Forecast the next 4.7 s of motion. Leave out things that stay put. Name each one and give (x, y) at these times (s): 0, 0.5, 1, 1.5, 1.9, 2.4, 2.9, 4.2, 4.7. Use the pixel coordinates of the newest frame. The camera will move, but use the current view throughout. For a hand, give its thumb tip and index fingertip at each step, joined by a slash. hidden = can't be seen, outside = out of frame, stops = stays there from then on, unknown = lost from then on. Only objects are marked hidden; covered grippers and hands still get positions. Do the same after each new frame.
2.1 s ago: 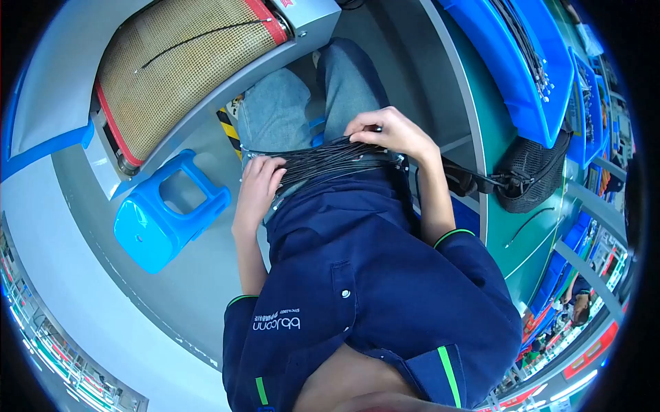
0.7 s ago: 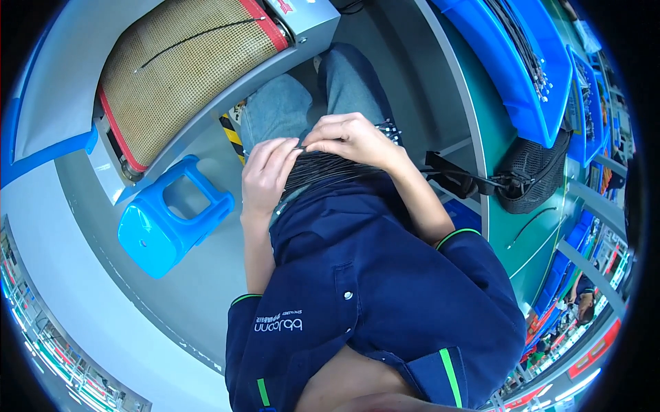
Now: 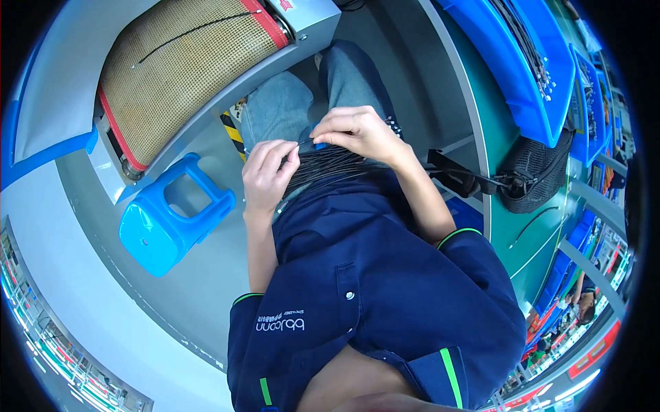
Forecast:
thin black cable with connectors: (356, 132) (340, 110) (299, 125) (273, 125) (271, 127) (266, 129) (252, 133) (175, 28) (175, 28)
left hand: (296, 149)/(293, 144) (270, 139)/(264, 130) (275, 131)/(275, 122) (234, 143)/(234, 133) (229, 147)/(229, 138) (230, 147)/(230, 138) (223, 146)/(222, 135) (280, 165)/(281, 160) (255, 166)/(255, 160)
right hand: (319, 141)/(315, 134) (346, 114)/(338, 104) (315, 126)/(315, 117) (343, 107)/(341, 98) (343, 112)/(343, 105) (343, 114)/(344, 107) (324, 120)/(326, 108) (308, 151)/(311, 141) (343, 139)/(338, 133)

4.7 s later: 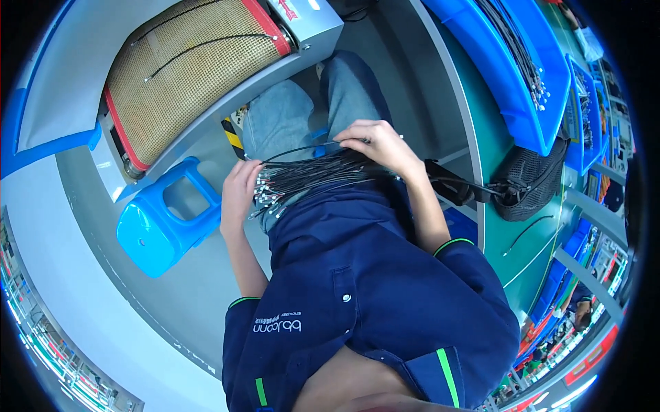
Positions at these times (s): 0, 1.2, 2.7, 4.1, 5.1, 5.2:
thin black cable with connectors: (322, 144) (358, 130) (311, 111) (271, 135) (262, 136) (261, 137)
left hand: (259, 167)/(259, 161) (309, 158)/(302, 151) (277, 138)/(259, 116) (246, 143)/(247, 131) (240, 145)/(241, 133) (238, 145)/(240, 133)
right hand: (343, 143)/(338, 137) (318, 157)/(314, 150) (333, 119)/(333, 112) (350, 118)/(350, 111) (351, 130)/(351, 113) (350, 129)/(352, 108)

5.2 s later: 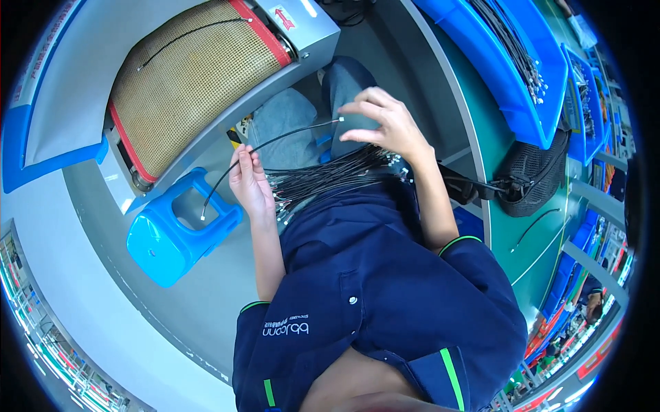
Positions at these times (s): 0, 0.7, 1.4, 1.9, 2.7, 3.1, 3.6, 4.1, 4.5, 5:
thin black cable with connectors: (263, 145) (184, 84) (202, 49) stops
thin black cable with connectors: hidden hidden hidden (334, 147) (353, 142) (352, 144) (356, 145) (355, 140) (341, 132) (312, 140)
left hand: (240, 154)/(241, 142) (289, 191)/(288, 178) (284, 189)/(280, 183) (284, 180)/(279, 177) (295, 165)/(299, 159) (299, 162)/(304, 162) (301, 165)/(298, 158) (296, 159)/(292, 156) (279, 157)/(275, 154) (292, 148)/(291, 136)
right hand: (345, 135)/(346, 114) (254, 67)/(257, 59) (293, 144)/(293, 133) (359, 143)/(353, 136) (314, 164)/(310, 156) (317, 161)/(308, 154) (314, 162)/(312, 153) (318, 153)/(317, 145) (341, 138)/(338, 129) (317, 143)/(319, 134)

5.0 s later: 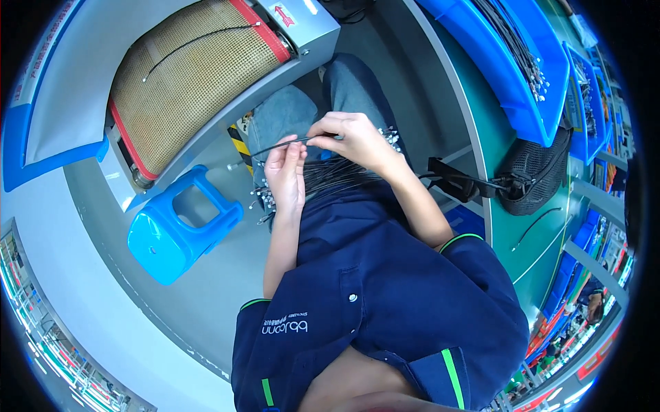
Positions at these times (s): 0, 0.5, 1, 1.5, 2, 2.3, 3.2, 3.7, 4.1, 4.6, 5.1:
thin black cable with connectors: (311, 137) (286, 127) (285, 133) (277, 136) (271, 105) (194, 66) (199, 53) stops
thin black cable with connectors: hidden hidden hidden hidden hidden hidden hidden (336, 154) (350, 144) (354, 142) (345, 142)
left hand: (290, 146)/(289, 133) (245, 152)/(245, 143) (244, 156)/(245, 147) (243, 155)/(243, 146) (264, 151)/(263, 141) (314, 190)/(310, 180) (308, 184)/(302, 180) (302, 175)/(298, 173) (302, 179)/(304, 174) (298, 166)/(298, 161) (294, 171)/(293, 167)
right hand: (315, 140)/(317, 131) (342, 119)/(341, 114) (345, 125)/(345, 120) (347, 123)/(349, 107) (321, 98)/(323, 91) (268, 54)/(271, 49) (330, 167)/(333, 159) (342, 155)/(337, 148) (335, 160)/(327, 153) (319, 162)/(311, 155) (309, 167)/(301, 160)

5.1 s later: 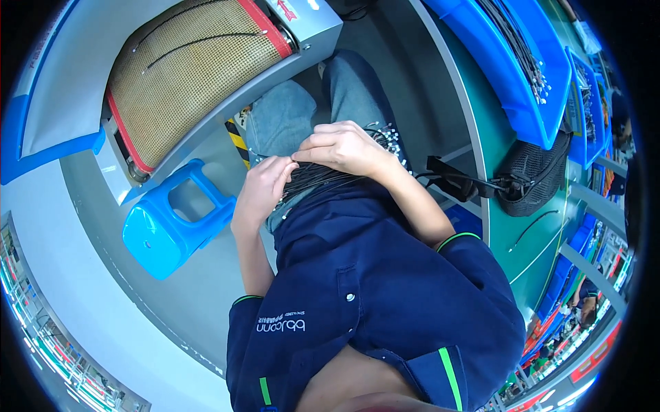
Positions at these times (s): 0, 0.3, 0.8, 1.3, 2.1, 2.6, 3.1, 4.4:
thin black cable with connectors: (345, 137) (343, 137) (340, 138) (339, 139) (296, 134) (274, 135) (263, 140) (252, 133)
left hand: (293, 167)/(291, 162) (287, 169)/(281, 161) (283, 163)/(280, 156) (280, 162)/(277, 158) (250, 146)/(249, 137) (223, 159)/(222, 151) (215, 167)/(214, 158) (209, 159)/(209, 149)
right hand: (308, 163)/(300, 155) (302, 163)/(296, 156) (296, 161)/(292, 152) (305, 155)/(301, 148) (313, 135)/(315, 129) (331, 127)/(330, 121) (336, 123)/(335, 116) (319, 128)/(320, 107)

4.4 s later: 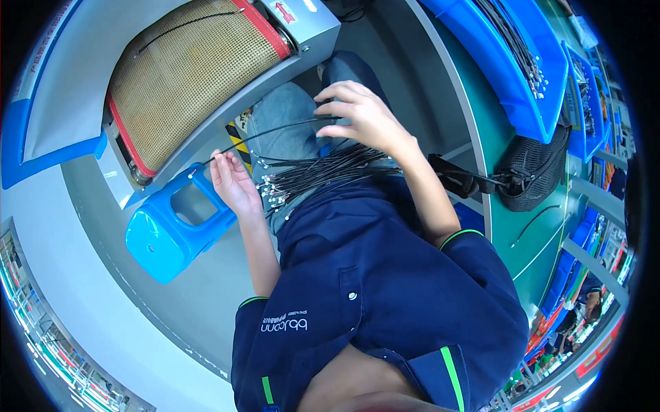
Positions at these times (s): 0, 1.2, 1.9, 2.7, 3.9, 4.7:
thin black cable with connectors: (258, 135) (196, 59) stops
thin black cable with connectors: hidden hidden (336, 144) (353, 143) (346, 132) (304, 136)
left hand: (217, 159)/(216, 149) (290, 181)/(285, 176) (283, 182)/(281, 177) (301, 171)/(298, 163) (285, 162)/(280, 157) (264, 152)/(264, 143)
right hand: (323, 129)/(324, 108) (294, 170)/(288, 157) (352, 142)/(347, 134) (314, 165)/(309, 158) (335, 140)/(327, 133) (323, 132)/(323, 126)

